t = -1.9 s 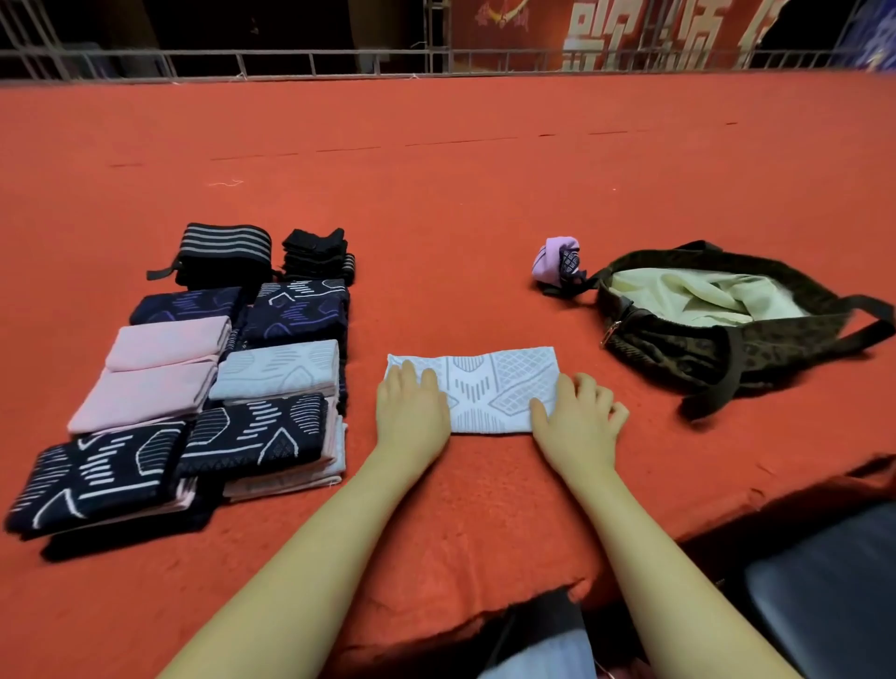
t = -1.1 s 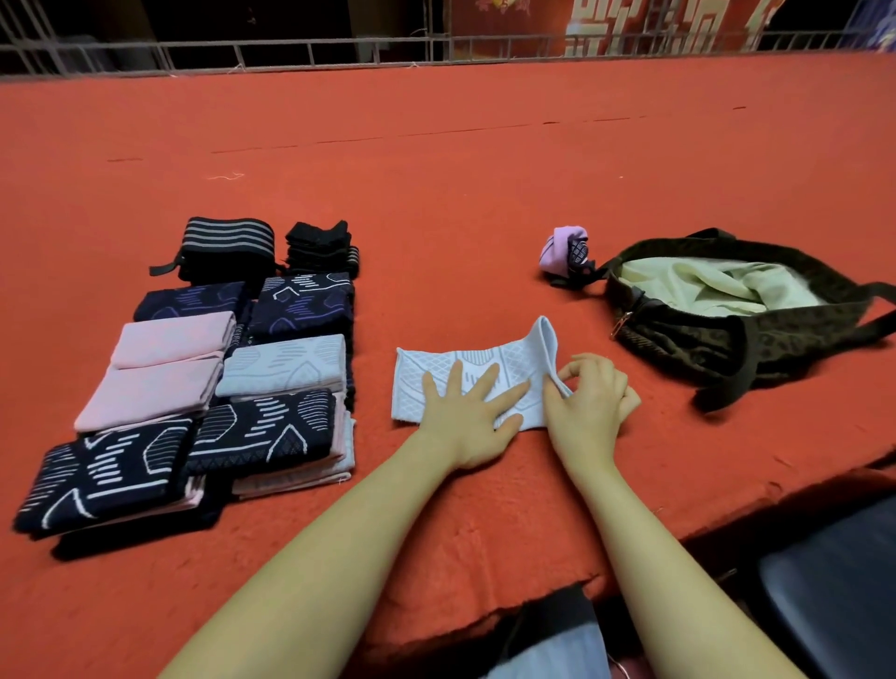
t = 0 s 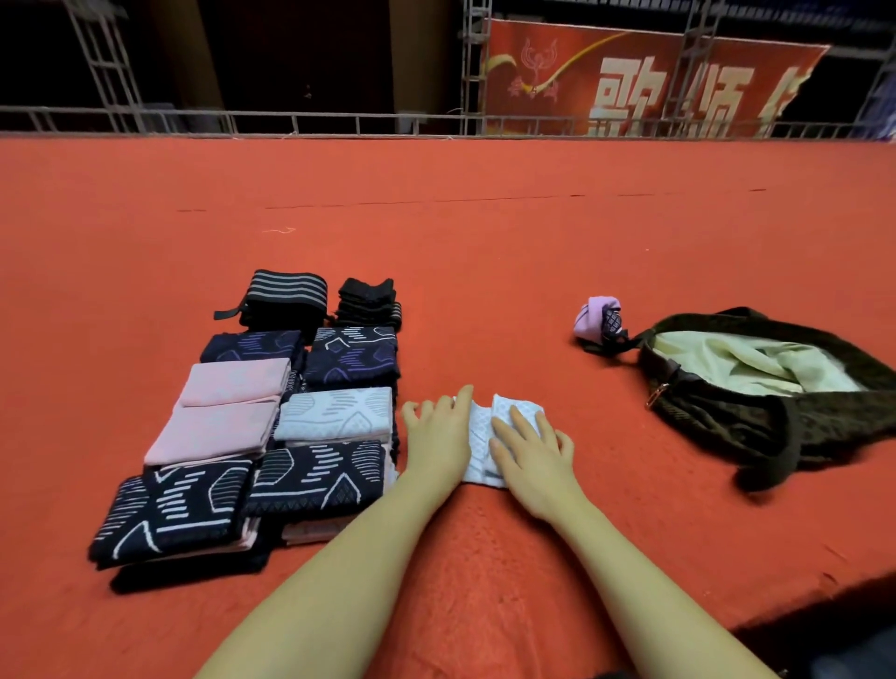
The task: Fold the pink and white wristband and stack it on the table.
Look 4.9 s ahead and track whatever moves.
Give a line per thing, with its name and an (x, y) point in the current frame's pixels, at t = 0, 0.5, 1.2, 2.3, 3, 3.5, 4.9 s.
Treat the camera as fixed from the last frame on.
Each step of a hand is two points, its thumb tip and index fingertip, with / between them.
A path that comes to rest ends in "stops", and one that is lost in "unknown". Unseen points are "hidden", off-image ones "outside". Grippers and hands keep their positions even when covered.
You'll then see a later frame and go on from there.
white patterned wristband: (489, 440) (478, 433) (505, 440) (515, 445) (426, 373) (345, 302) (351, 332)
left hand: (450, 421)/(465, 385) (437, 458)/(445, 399) (485, 451)/(496, 414) (506, 447)/(522, 419) (413, 355)/(412, 355) (329, 305)/(330, 304) (553, 328)/(564, 300)
right hand: (492, 439)/(490, 419) (475, 459)/(463, 430) (524, 430)/(525, 441) (536, 449)/(548, 445) (439, 363)/(440, 357) (357, 304)/(355, 301) (579, 325)/(612, 300)

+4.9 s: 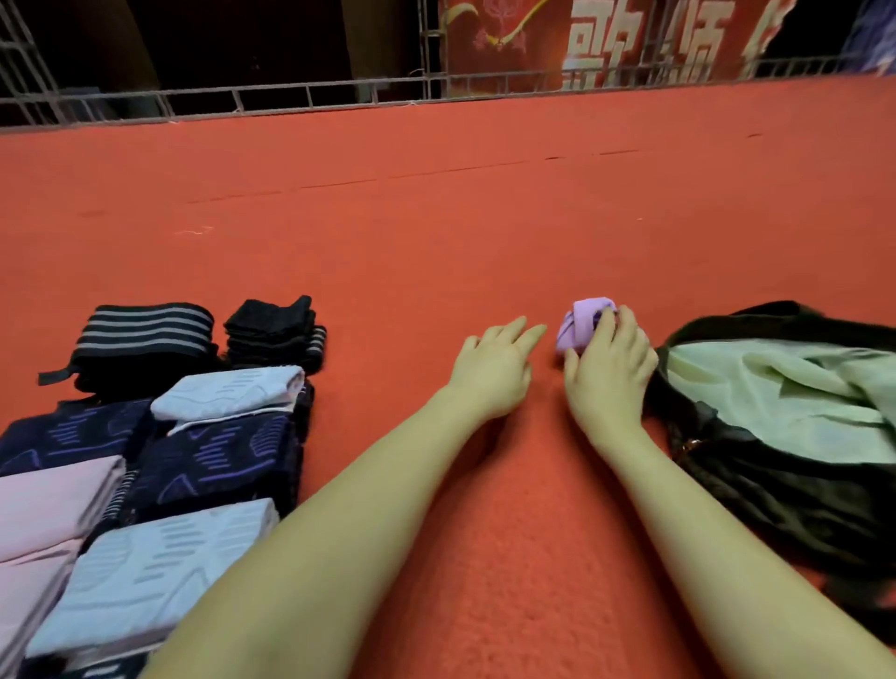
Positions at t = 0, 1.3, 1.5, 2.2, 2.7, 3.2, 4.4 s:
black and pink patterned wristband: (588, 325) (487, 577) (481, 576) (476, 561) (486, 568) (481, 575) (476, 600)
left hand: (528, 359)/(541, 315) (376, 621)/(392, 619) (376, 629)/(389, 612) (402, 622)/(407, 608) (436, 595)/(445, 537) (434, 617)/(439, 613) (416, 520)/(422, 523)
right hand: (565, 349)/(609, 311) (554, 498)/(532, 512) (547, 490)/(529, 500) (541, 475)/(534, 485) (479, 579)/(469, 521) (507, 548)/(508, 555) (495, 593)/(489, 584)

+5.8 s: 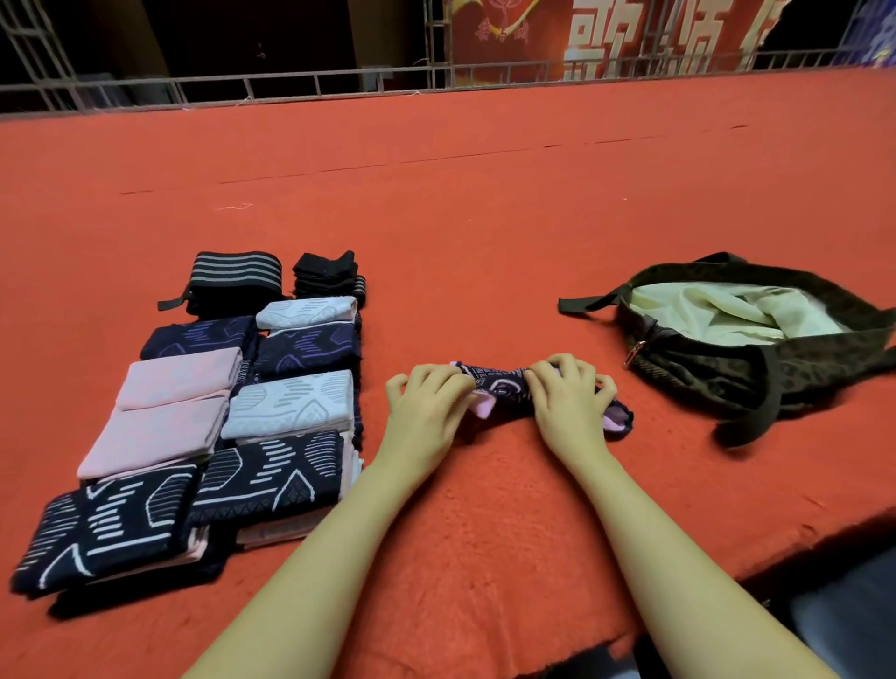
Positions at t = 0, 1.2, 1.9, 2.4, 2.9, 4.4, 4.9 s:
black and pink patterned wristband: (504, 393) (478, 382) (472, 409) (458, 450) (475, 424) (483, 452) (444, 477)
left hand: (475, 391)/(474, 387) (430, 325)/(423, 342) (441, 354)/(434, 367) (421, 398)/(434, 391) (463, 496)/(451, 491) (513, 456)/(498, 409) (426, 430)/(419, 397)
right hand: (529, 374)/(527, 383) (490, 346)/(499, 357) (461, 432)/(463, 398) (482, 405)/(471, 401) (491, 472)/(475, 442) (551, 424)/(564, 426) (455, 480)/(474, 474)

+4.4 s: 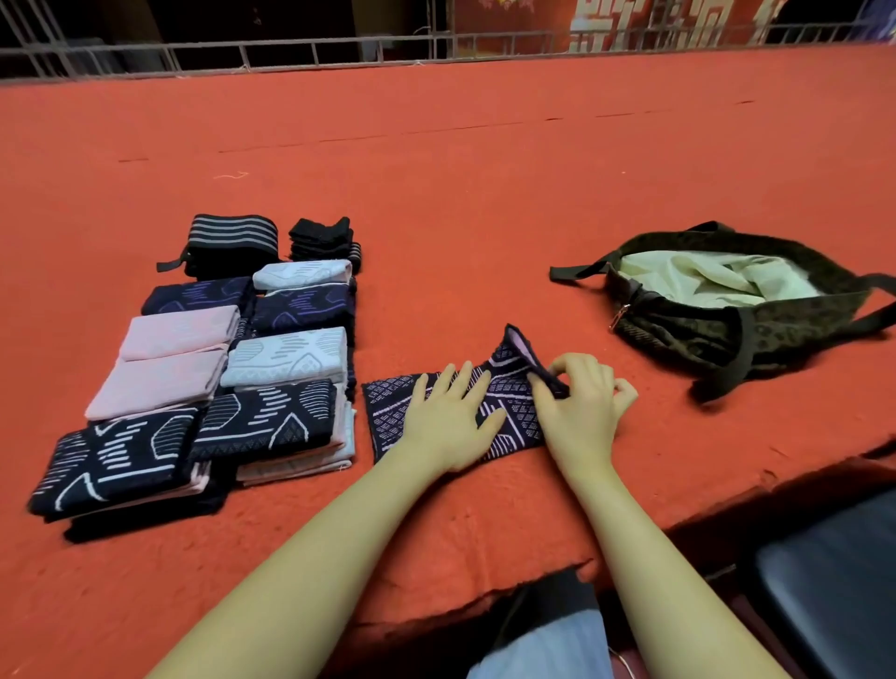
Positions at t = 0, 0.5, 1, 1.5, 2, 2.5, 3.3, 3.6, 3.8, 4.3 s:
black and pink patterned wristband: (469, 403) (432, 425) (427, 424) (475, 408) (471, 413) (472, 400) (453, 365) (366, 328) (304, 311) (269, 353)
left hand: (498, 407)/(485, 365) (416, 383)/(409, 353) (391, 381)/(393, 364) (473, 325)/(471, 323) (463, 387)/(459, 354) (454, 367)/(452, 325) (440, 332)/(452, 305) (340, 320)/(356, 296) (276, 303)/(285, 284) (245, 362)/(264, 354)
right hand: (534, 377)/(545, 378) (440, 424)/(459, 422) (443, 419)/(434, 377) (510, 379)/(494, 356) (468, 397)/(492, 411) (487, 405)/(496, 405) (460, 361)/(466, 351) (375, 315)/(381, 295) (314, 295)/(317, 280) (263, 355)/(275, 354)

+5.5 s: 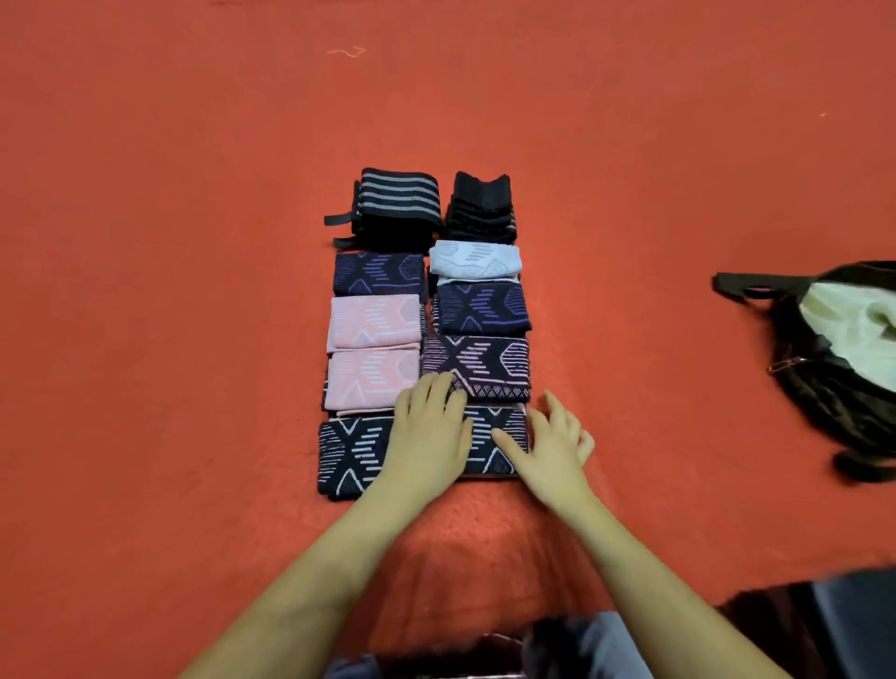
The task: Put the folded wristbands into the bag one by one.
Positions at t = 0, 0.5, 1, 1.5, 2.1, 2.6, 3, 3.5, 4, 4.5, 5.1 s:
wristband stack with black-and-white top: (476, 441) (490, 449) (613, 455) (632, 442) (755, 320) (824, 287) outside (875, 339) (838, 344) (826, 338) (845, 342)
left hand: (464, 423)/(453, 405) (470, 458)/(461, 432) (609, 440)/(607, 391) (626, 433)/(615, 400) (738, 318)/(728, 274) (822, 268)/(807, 239) outside (859, 321)/(833, 296) (811, 322)/(797, 296) (786, 337)/(787, 297) (756, 303)/(726, 282)
right hand: (491, 432)/(516, 406) (502, 441)/(531, 433) (625, 448)/(635, 419) (652, 439)/(651, 415) (770, 320)/(755, 296) (846, 283)/(840, 270) outside outside (869, 326)/(875, 327) (840, 329)/(846, 305) (802, 285)/(779, 275)

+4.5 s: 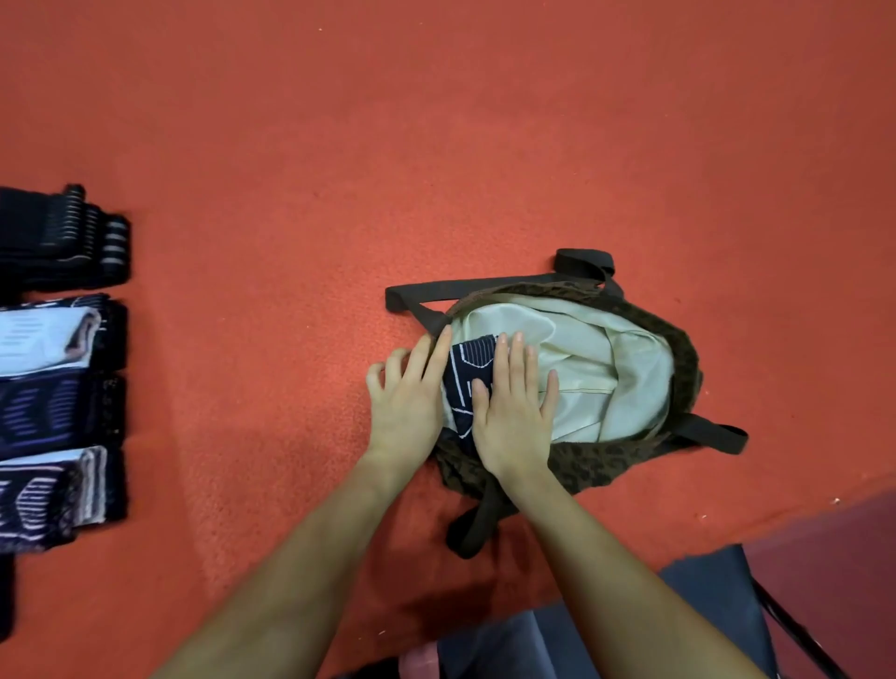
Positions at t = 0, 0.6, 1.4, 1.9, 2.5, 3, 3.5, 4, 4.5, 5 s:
black and pink patterned wristband: (31, 504) (31, 504) (51, 500) (53, 505) (53, 514) (181, 507) (185, 517) (199, 492) (475, 390) (572, 392)
left hand: (427, 391)/(436, 336) (312, 403)/(311, 357) (12, 502)/(27, 473) (19, 509)/(29, 473) (22, 515)/(40, 478) (161, 509)/(166, 459) (165, 510)/(183, 457) (182, 474)/(179, 426) (471, 360)/(478, 309) (616, 366)/(628, 339)
right hand: (480, 380)/(506, 337) (366, 373)/(388, 333) (46, 479)/(101, 437) (47, 490)/(90, 445) (29, 506)/(79, 473) (187, 498)/(212, 469) (168, 525)/(224, 448) (206, 485)/(235, 430) (501, 377)/(524, 333) (602, 386)/(612, 384)

